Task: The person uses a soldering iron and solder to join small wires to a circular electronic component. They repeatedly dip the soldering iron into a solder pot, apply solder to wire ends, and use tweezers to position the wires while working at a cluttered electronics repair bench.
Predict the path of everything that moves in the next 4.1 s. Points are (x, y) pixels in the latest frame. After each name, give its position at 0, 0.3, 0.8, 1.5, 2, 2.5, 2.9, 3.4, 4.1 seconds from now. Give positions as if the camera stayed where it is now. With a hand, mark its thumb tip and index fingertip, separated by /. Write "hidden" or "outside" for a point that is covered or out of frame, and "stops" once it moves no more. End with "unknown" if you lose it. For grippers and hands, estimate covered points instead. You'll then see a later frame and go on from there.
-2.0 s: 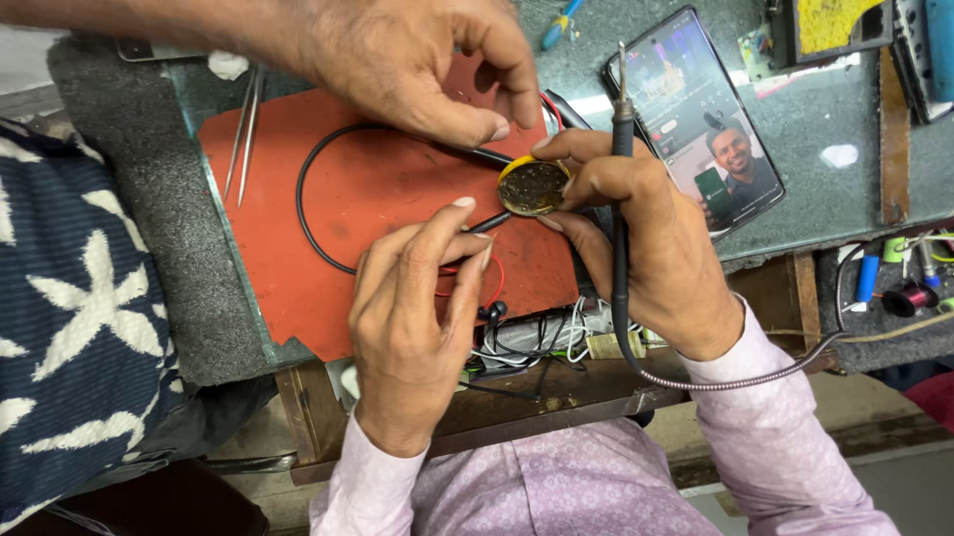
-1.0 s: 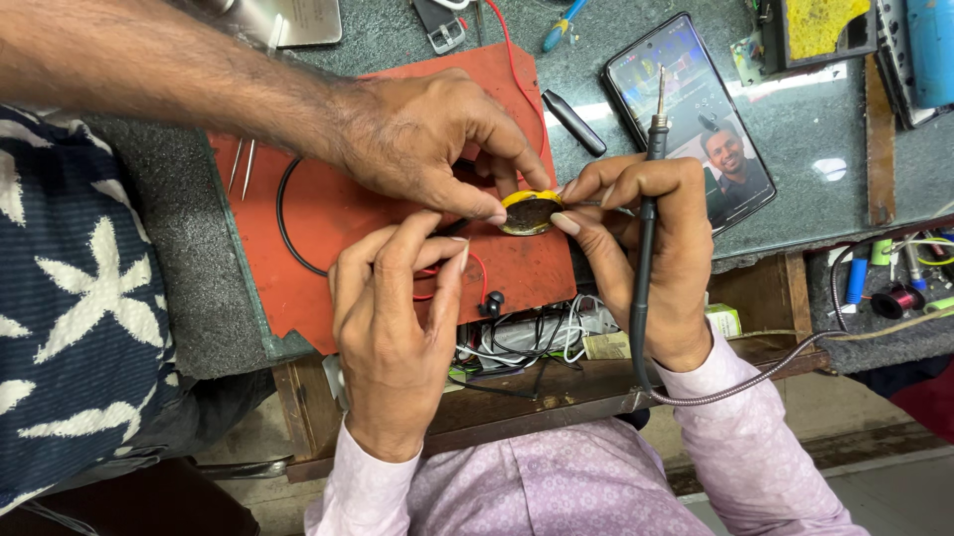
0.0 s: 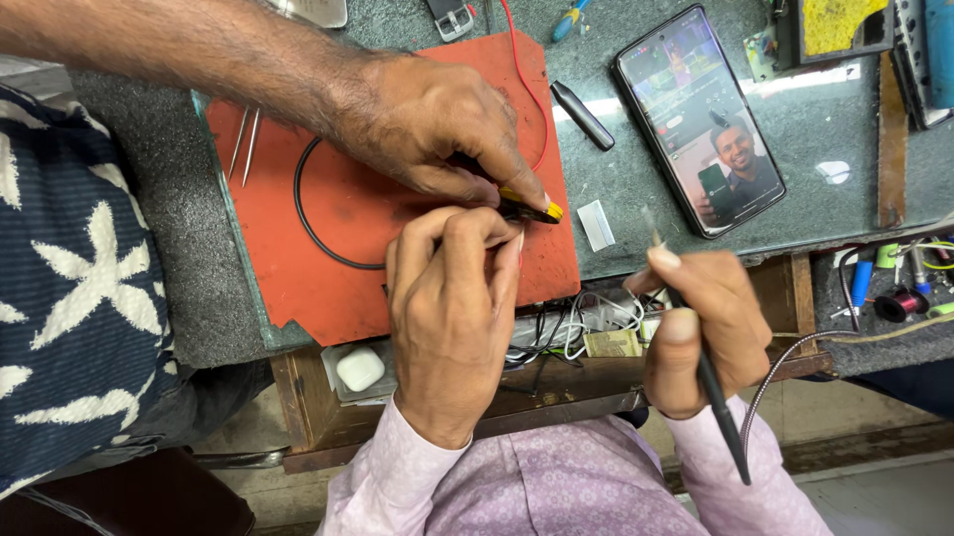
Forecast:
black soldering iron: (705, 369) (659, 360) (636, 343) stops
right hand: (666, 304)/(664, 251) (591, 298)/(601, 271) (566, 273)/(577, 254) (556, 262)/(564, 244) stops

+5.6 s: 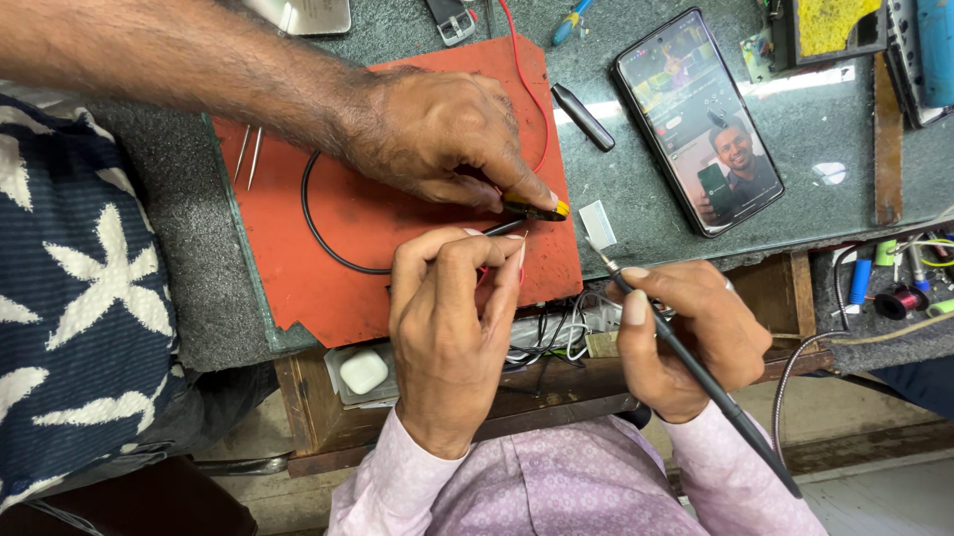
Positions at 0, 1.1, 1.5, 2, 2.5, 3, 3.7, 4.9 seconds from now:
black soldering iron: (687, 357) (689, 373) (669, 387) (622, 397) (528, 393) (610, 374) (627, 383) (698, 364)
red wire with black earbud: (499, 272) (464, 286) (474, 292) (477, 293) (422, 309) (459, 301) (485, 294) (483, 292)
left hand: (517, 258)/(501, 243) (455, 303)/(443, 265) (458, 297)/(452, 282) (454, 293)/(450, 280) (445, 293)/(433, 279) (453, 317)/(447, 295) (480, 327)/(482, 301) (490, 309)/(482, 308)
right hand: (637, 284)/(641, 269) (655, 335)/(715, 325) (626, 359)/(667, 344) (563, 351)/(570, 335) (472, 364)/(492, 351) (575, 338)/(579, 324) (590, 342)/(588, 333) (623, 325)/(622, 304)

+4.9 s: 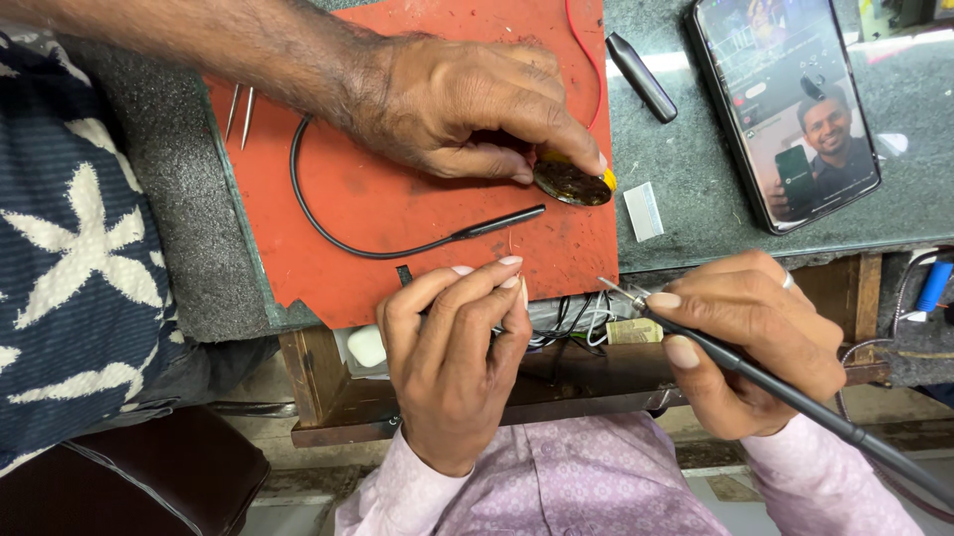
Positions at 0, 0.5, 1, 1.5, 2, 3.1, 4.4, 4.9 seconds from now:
black soldering iron: (760, 378) (722, 361) (719, 372) (707, 365) (713, 366) (687, 341) (683, 339) (717, 366)
right hand: (672, 321)/(675, 297) (620, 313)/(619, 289) (620, 313)/(629, 296) (606, 312)/(615, 296) (609, 312)/(618, 295) (584, 305)/(613, 289) (584, 305)/(614, 286) (640, 307)/(675, 297)

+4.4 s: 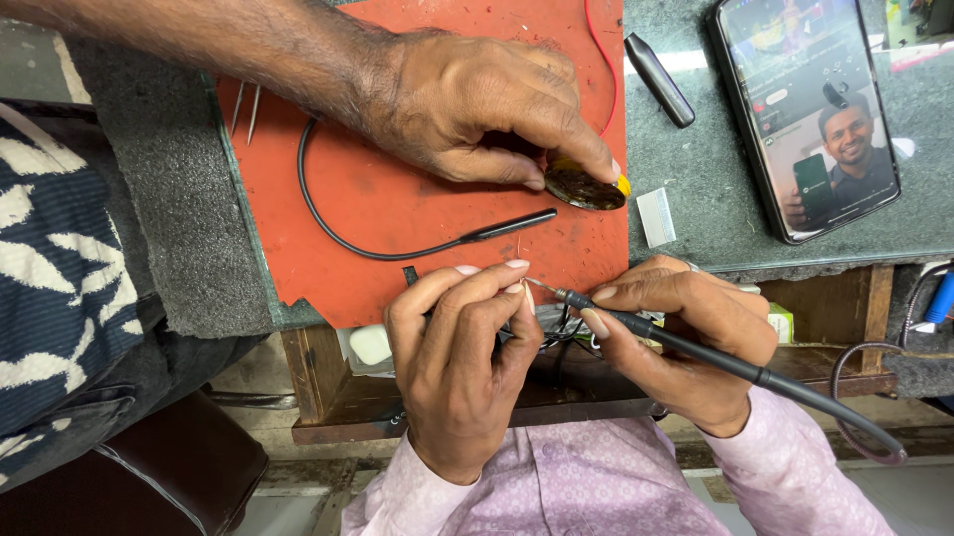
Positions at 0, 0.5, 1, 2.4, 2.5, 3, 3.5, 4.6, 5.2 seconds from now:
black soldering iron: (690, 348) (724, 377) (734, 375) outside hidden hidden hidden hidden hidden
red wire with black earbud: (522, 274) (526, 277) (535, 287) (479, 334) (479, 334) (499, 319) (527, 316) (552, 278) (554, 281)
left hand: (526, 294)/(515, 293) (528, 294)/(518, 294) (529, 301)/(518, 293) (386, 328)/(369, 294) (412, 309)/(396, 274) (478, 260)/(479, 215) (498, 261)/(503, 202) (523, 264)/(502, 204) (526, 261)/(501, 196)
right hand: (590, 311)/(621, 294) (648, 315)/(683, 306) (691, 325)/(755, 306) outside outside (870, 225)/(896, 206) (539, 288)/(586, 244) (566, 286)/(614, 245) (564, 286)/(611, 249)

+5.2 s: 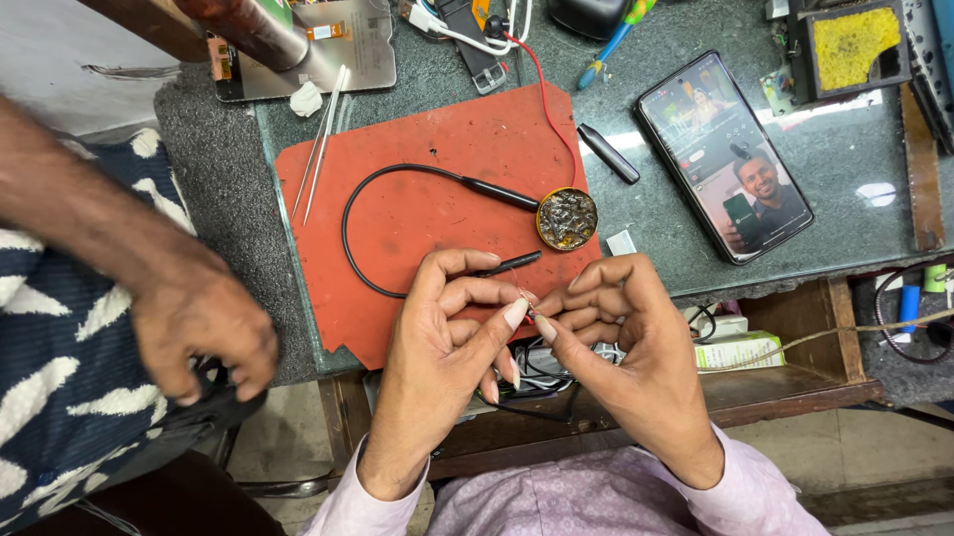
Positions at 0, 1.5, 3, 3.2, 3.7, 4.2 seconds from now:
red wire with black earbud: (531, 313) (508, 315) (507, 312) (500, 314) (503, 312) (478, 318)
left hand: (514, 309)/(489, 263) (513, 319)/(488, 267) (511, 327)/(451, 239) (501, 320)/(436, 237) (516, 349)/(465, 283) (495, 339)/(479, 320)
right hand: (548, 327)/(579, 293) (535, 322)/(574, 259) (534, 317)/(579, 264) (530, 316)/(577, 267) (531, 314)/(575, 271) (539, 305)/(519, 276)

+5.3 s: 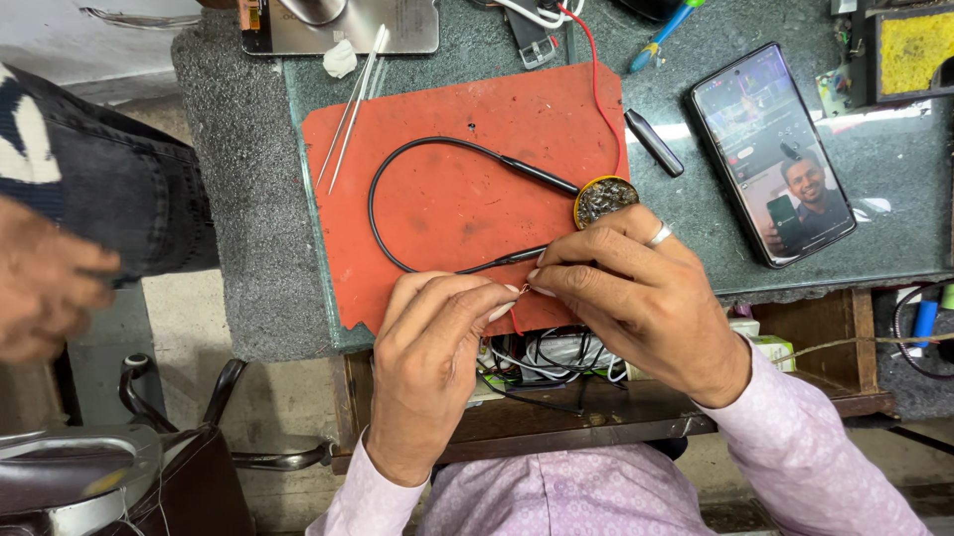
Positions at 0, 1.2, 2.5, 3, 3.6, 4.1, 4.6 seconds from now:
red wire with black earbud: (517, 298) (530, 288) (519, 297) (518, 319) (515, 315) (518, 319) (525, 308)
metal tweezers: (353, 109) (353, 109) (392, 210) (402, 209) (588, 296) (574, 292) (579, 284)
left hand: (487, 316)/(503, 288) (512, 309)/(516, 284) (512, 300)/(515, 283) (512, 302)/(509, 291) (514, 311)/(513, 294) stops
right hand: (560, 298)/(541, 277) (568, 280)/(556, 243) (433, 162)/(419, 137) (433, 211)/(442, 197) (607, 305)/(604, 285) (585, 304)/(581, 272) (590, 289)/(593, 264)

